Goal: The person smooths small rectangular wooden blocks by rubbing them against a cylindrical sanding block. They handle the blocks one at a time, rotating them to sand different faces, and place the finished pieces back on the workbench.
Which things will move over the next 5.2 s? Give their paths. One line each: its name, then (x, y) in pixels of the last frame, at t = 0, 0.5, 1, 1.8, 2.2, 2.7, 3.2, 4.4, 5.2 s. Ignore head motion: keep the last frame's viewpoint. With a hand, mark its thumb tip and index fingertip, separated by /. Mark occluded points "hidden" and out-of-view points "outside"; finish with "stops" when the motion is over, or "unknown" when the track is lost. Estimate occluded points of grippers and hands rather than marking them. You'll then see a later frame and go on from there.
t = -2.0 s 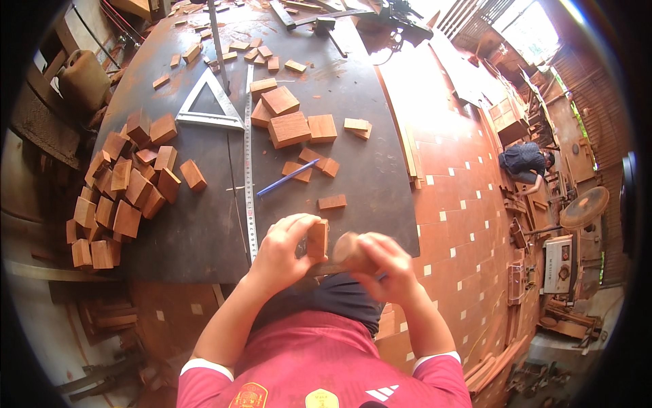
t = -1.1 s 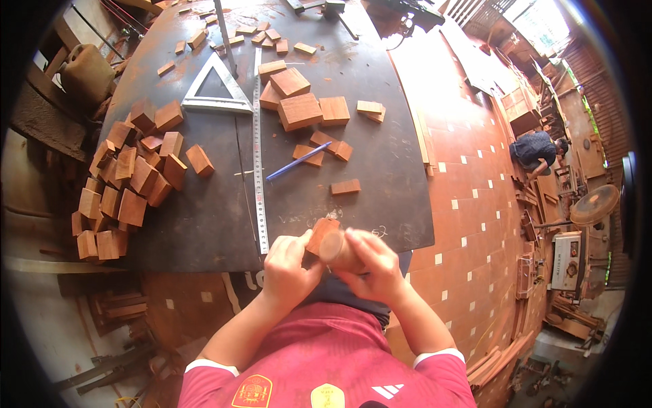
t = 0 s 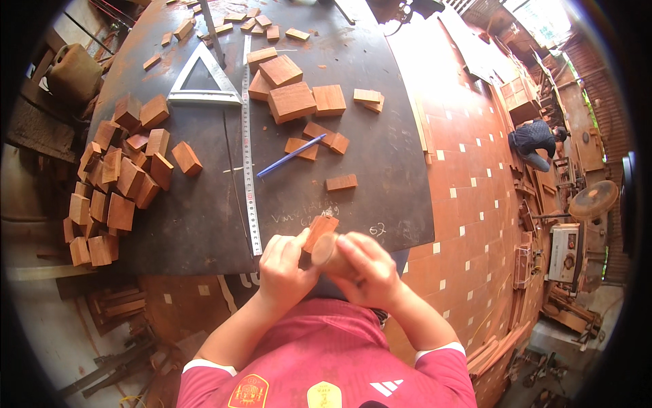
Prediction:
cylindrical sanding block: (332, 255) (330, 262) (333, 259) (337, 252) (342, 245) (332, 252) (326, 254) (327, 255) (392, 243)
left hand: (315, 249)/(307, 230) (317, 249)/(308, 232) (317, 251)/(308, 230) (318, 250)/(311, 230) (316, 252)/(310, 231) (317, 253)/(309, 232) (315, 249)/(307, 229) (317, 250)/(312, 229) (308, 258)/(316, 218)
right hand: (333, 267)/(338, 234) (329, 272)/(337, 241) (330, 269)/(343, 237) (334, 263)/(348, 234) (333, 265)/(346, 233) (328, 273)/(339, 239) (326, 267)/(338, 235) (327, 270)/(339, 236) (377, 256)/(405, 227)

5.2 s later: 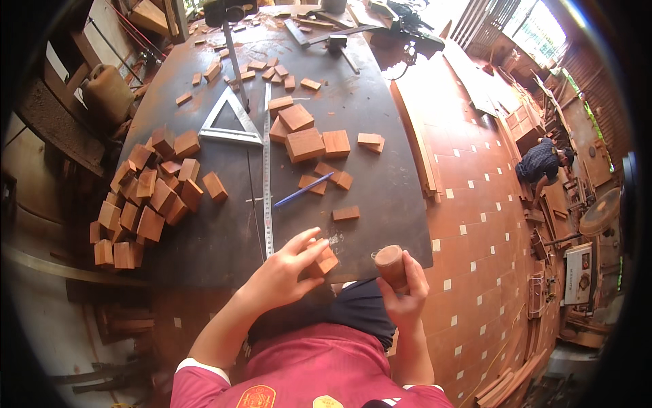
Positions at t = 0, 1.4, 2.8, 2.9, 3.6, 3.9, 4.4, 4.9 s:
small rectangular wooden block: (322, 261) (331, 251) (330, 256) (329, 256) (333, 254) (333, 253) (339, 248) (338, 248)
cylindrical sanding block: (391, 266) (351, 262) (350, 278) (350, 276) (352, 278) (356, 274) (367, 270) (359, 272)
left hand: (316, 278)/(323, 242) (332, 268)/(328, 232) (324, 270)/(327, 236) (324, 270)/(327, 236) (328, 269)/(328, 235) (329, 269)/(328, 235) (343, 266)/(328, 234) (342, 265)/(326, 233)
right hand: (379, 279)/(402, 250) (346, 278)/(357, 235) (337, 287)/(362, 249) (337, 290)/(361, 253) (337, 290)/(364, 254) (339, 288)/(368, 251) (352, 281)/(380, 249) (346, 283)/(371, 250)

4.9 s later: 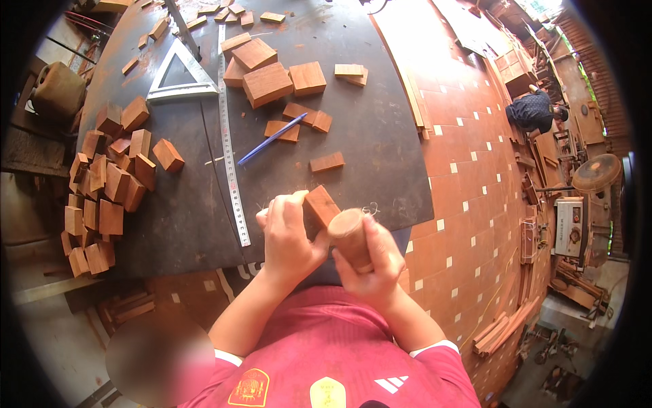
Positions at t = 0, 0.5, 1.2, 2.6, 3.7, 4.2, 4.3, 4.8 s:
cylindrical sanding block: (350, 238) (349, 242) (353, 251) (350, 247) (351, 247) (358, 237) (354, 238) (358, 235)
right hand: (336, 249)/(364, 212) (335, 252)/(364, 215) (338, 261)/(369, 229) (336, 255)/(360, 229) (336, 251)/(366, 230) (340, 247)/(374, 220) stops

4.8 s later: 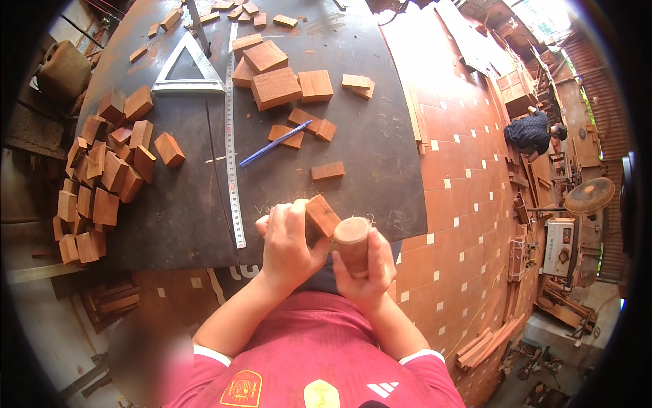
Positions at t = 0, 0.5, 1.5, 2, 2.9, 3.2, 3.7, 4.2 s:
small rectangular wooden block: (322, 216) (312, 221) (308, 225) (315, 224) (311, 221) stops
cylindrical sanding block: (354, 244) (372, 238) (346, 233) (350, 245) (344, 216) (316, 258) (342, 232) (341, 235)
left hand: (326, 233)/(307, 201) (307, 248)/(311, 194) (311, 234)/(310, 211) (315, 234)/(313, 211) stops
right hand: (334, 250)/(371, 227) (352, 248)/(387, 215) (329, 245)/(360, 201) (334, 255)/(361, 214) (327, 230)/(355, 182) (307, 271)/(325, 234) (325, 248)/(346, 212) (330, 245)/(351, 209)

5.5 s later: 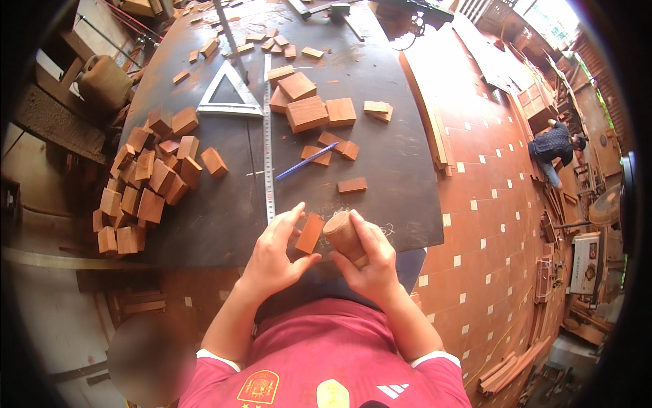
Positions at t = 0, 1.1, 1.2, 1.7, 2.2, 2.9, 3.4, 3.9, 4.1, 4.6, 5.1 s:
small rectangular wooden block: (309, 234) (309, 236) (309, 236) (309, 236) (313, 233) (313, 233) (313, 234) (318, 235) (325, 238) (332, 241) (332, 241)
cylindrical sanding block: (344, 236) (335, 237) (332, 243) (340, 234) (328, 258) (333, 247) (335, 239) (376, 215) (364, 231) (359, 247) (354, 260)
left hand: (320, 257)/(305, 209) (316, 253)/(316, 211) (319, 256)/(317, 212) (309, 249)/(316, 211) (315, 251)/(316, 211) (322, 255)/(318, 210) (322, 254)/(319, 210) (323, 258)/(325, 210) (324, 259)/(337, 210) (329, 261)/(337, 219) (326, 264)/(334, 222)
right hand: (333, 254)/(351, 211) (336, 254)/(337, 219) (333, 262)/(333, 227) (339, 252)/(339, 216) (332, 271)/(327, 235) (336, 265)/(333, 228) (335, 260)/(335, 220) (364, 232)/(377, 190) (360, 248)/(366, 207) (360, 265)/(360, 229) (356, 273)/(354, 245)

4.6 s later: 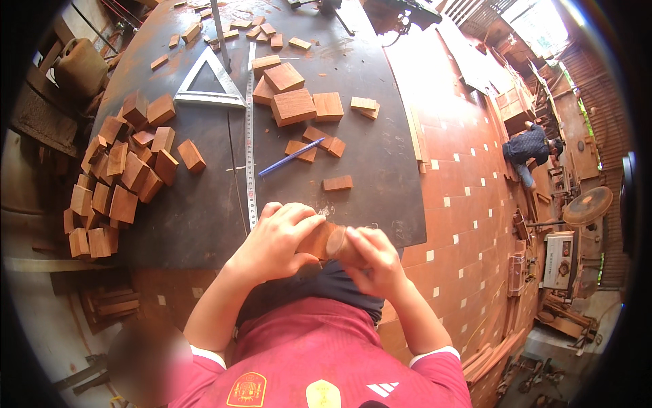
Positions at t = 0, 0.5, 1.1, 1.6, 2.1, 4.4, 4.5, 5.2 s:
small rectangular wooden block: (317, 241) (316, 240) (313, 237) (218, 221) (204, 219) (215, 217) (227, 213) (285, 208)
cylindrical sanding block: (344, 247) (340, 259) (381, 212) (395, 213) (399, 211) (383, 221) (385, 221) (310, 198)
left hand: (313, 261)/(323, 218) (310, 263)/(319, 221) (314, 261)/(312, 219) (233, 241)/(196, 204) (220, 234)/(183, 207) (231, 234)/(187, 209) (244, 231)/(198, 203) (295, 226)/(275, 191)
right hand: (345, 264)/(346, 228) (341, 273)/(341, 245) (367, 220)/(394, 196) (381, 219)/(413, 203) (385, 216)/(415, 200) (371, 230)/(397, 211) (372, 230)/(398, 210) (306, 217)/(323, 171)

